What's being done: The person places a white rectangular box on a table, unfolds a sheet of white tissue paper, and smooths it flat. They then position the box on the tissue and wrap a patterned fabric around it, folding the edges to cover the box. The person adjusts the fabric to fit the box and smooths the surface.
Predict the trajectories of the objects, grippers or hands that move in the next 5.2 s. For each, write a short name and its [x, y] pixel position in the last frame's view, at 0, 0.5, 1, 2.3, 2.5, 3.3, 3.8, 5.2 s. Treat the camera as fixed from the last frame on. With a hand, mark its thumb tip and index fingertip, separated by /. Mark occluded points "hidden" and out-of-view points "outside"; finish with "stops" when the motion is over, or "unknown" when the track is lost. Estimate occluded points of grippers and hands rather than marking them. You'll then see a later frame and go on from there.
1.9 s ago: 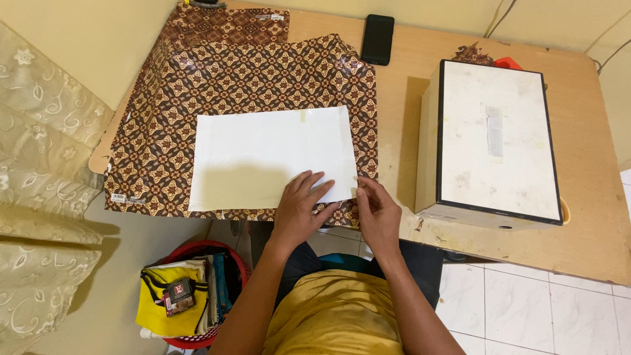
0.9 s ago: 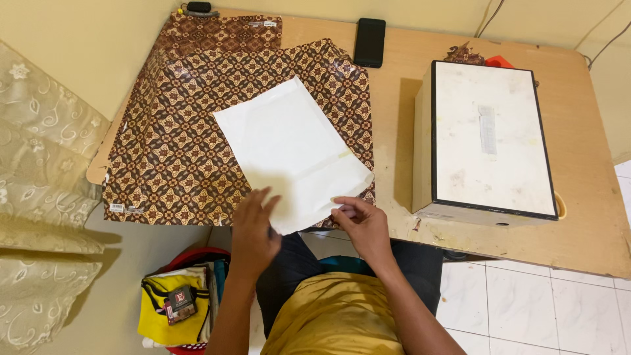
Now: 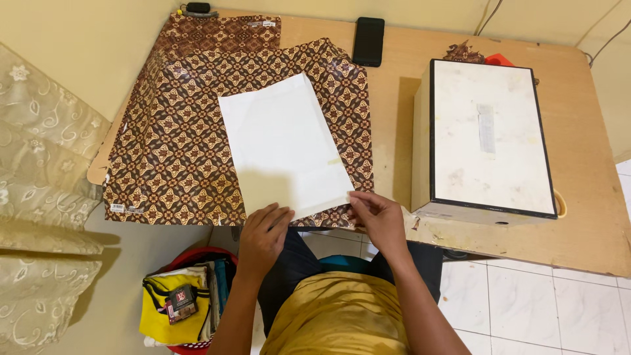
small white folded paper: [285, 149] [288, 155] [287, 154] [303, 198] [305, 183] [307, 182] stops
left hand: [286, 224]/[291, 212] [318, 224]/[314, 203] [315, 220]/[313, 199] [326, 209]/[310, 181] [325, 196]/[305, 171] [336, 180]/[328, 155] [270, 162]/[245, 137] [234, 139]/[233, 131]
right hand: [351, 203]/[349, 195] [344, 207]/[346, 192] [349, 204]/[348, 198] [354, 209]/[357, 185] [336, 224]/[344, 196] [337, 186]/[337, 161] [334, 180]/[338, 157] [334, 181]/[339, 158]

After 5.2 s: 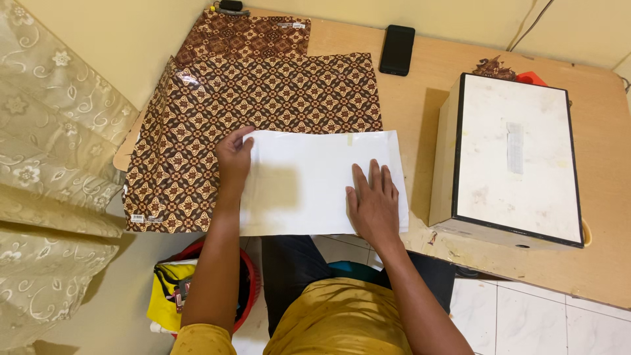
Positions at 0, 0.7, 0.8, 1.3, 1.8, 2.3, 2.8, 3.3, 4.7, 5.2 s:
small white folded paper: [323, 183] [324, 185] [323, 183] [323, 182] [320, 182] [318, 180] [319, 180] [318, 181] [320, 181] [325, 170]
left hand: [254, 139]/[253, 131] [267, 148]/[245, 127] [303, 176]/[286, 146] [315, 190]/[297, 160] [313, 189]/[296, 160] [314, 189]/[296, 161] [313, 189]/[297, 161] [314, 189]/[298, 161] [314, 188]/[297, 160] [307, 184]/[293, 168]
right hand: [351, 190]/[358, 167] [351, 190]/[359, 167] [351, 190]/[359, 167] [368, 193]/[384, 167] [382, 156]/[393, 134] [396, 144]/[393, 130] [388, 144]/[394, 134] [390, 142]/[394, 133] [377, 165]/[383, 148] [345, 200]/[363, 171]

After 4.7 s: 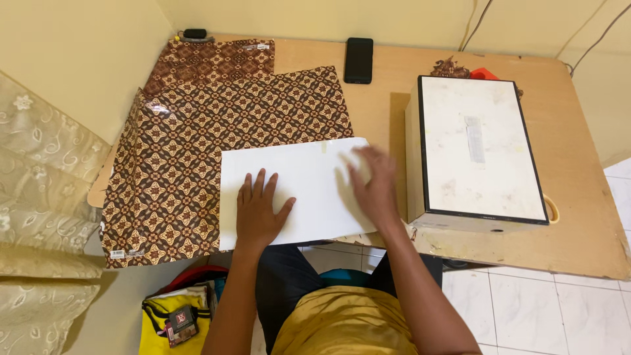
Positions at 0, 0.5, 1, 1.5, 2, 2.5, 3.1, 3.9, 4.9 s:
small white folded paper: [298, 192] [302, 181] [300, 183] [302, 180] [302, 180] [301, 181] [303, 180] [295, 176] [298, 175]
left hand: [293, 200]/[273, 175] [286, 197]/[270, 183] [260, 225]/[236, 198] [249, 232]/[238, 208] [234, 225]/[233, 213] [229, 226]/[224, 214] [307, 221]/[294, 199] [380, 340]/[411, 298] [361, 249]/[367, 235]
right hand: [350, 170]/[354, 153] [324, 207]/[338, 178] [329, 204]/[351, 169] [331, 204]/[352, 170] [331, 204]/[352, 172] [332, 204]/[352, 172] [335, 209]/[340, 194] [333, 219]/[337, 204] [507, 204]/[532, 198]

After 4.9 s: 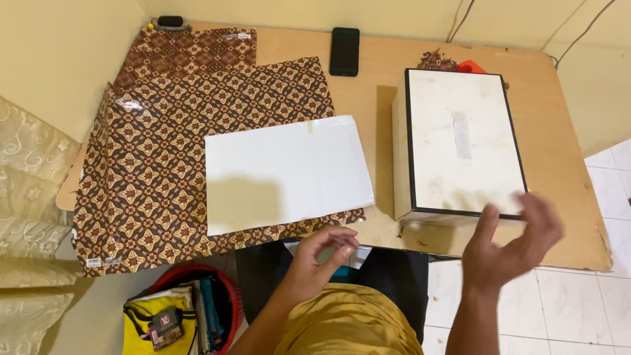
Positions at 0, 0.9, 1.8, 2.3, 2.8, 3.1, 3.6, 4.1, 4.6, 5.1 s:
small white folded paper: [286, 175] [286, 175] [287, 185] [287, 190] [291, 191] [274, 138] [207, 85] [198, 65] stops
batik wrapping sheet with white back: [200, 157] [200, 157] [200, 157] [200, 157] [200, 157] [203, 167] [200, 168] [198, 167] [201, 165] [198, 196]
white box with black edges: [460, 148] [432, 154] [457, 150] stops
left hand: [349, 251]/[355, 237] [384, 249]/[363, 201] [337, 240]/[318, 206] [329, 240]/[326, 232] [303, 244]/[290, 230] [297, 236]/[272, 212] [299, 245]/[277, 218] [280, 248]/[282, 222] [266, 239]/[265, 220] [292, 260]/[296, 244]
right hand: [491, 202]/[515, 196] [465, 209]/[471, 198] [354, 229]/[373, 192] [357, 221]/[374, 194] [360, 209]/[358, 190] [337, 165]/[341, 142] [281, 112]/[286, 90] [259, 138]/[266, 119] [314, 157]/[323, 129] [349, 199]/[332, 187]

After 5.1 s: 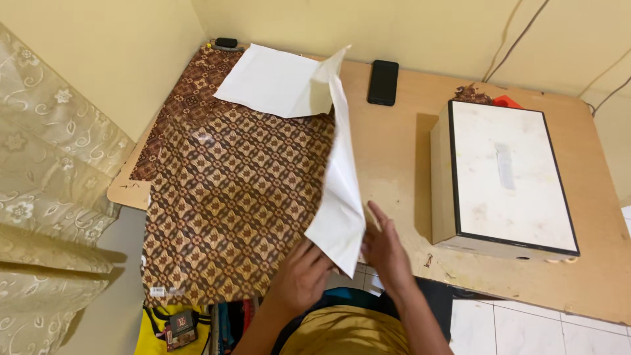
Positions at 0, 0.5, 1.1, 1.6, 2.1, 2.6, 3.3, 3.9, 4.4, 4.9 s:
batik wrapping sheet with white back: [252, 197] [290, 226] [414, 206] [392, 137] [265, 161] [274, 159] [287, 176] [299, 180] [299, 177] [294, 180]
left hand: [328, 271]/[333, 256] [374, 308]/[374, 275] outside/[456, 335] [324, 218]/[334, 201] [159, 228]/[175, 206] [184, 227]/[196, 210] [211, 247]/[222, 254] [195, 225]/[139, 218] [295, 216]/[270, 184] [264, 211]/[242, 187]
right hand: [388, 219]/[369, 205] [407, 259]/[378, 242] [528, 322]/[497, 268] [413, 294]/[493, 201] [287, 291]/[303, 226] [376, 222]/[376, 215] [340, 243]/[346, 213] [350, 255]/[362, 223] [341, 250]/[352, 214] [335, 248]/[347, 213]

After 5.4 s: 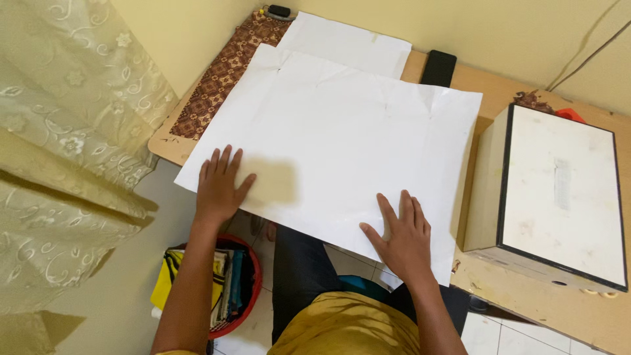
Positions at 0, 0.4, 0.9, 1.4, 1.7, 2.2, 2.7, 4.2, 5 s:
batik wrapping sheet with white back: [340, 153] [346, 149] [345, 148] [345, 147] [344, 148] [345, 152] [323, 171] [321, 205] [331, 202]
left hand: [253, 175]/[237, 149] [225, 160]/[217, 144] [260, 184]/[248, 162] [206, 154]/[197, 136] [307, 201]/[295, 169] [353, 243]/[348, 212] [384, 238]/[378, 208] [392, 239]/[388, 207] [343, 184]/[332, 151]
right hand: [362, 227]/[381, 197] [360, 224]/[380, 195] [359, 223]/[379, 194] [360, 221]/[380, 192] [358, 219]/[381, 191] [370, 238]/[397, 208] [387, 251]/[408, 229] [413, 207]/[424, 183] [401, 225]/[414, 198]

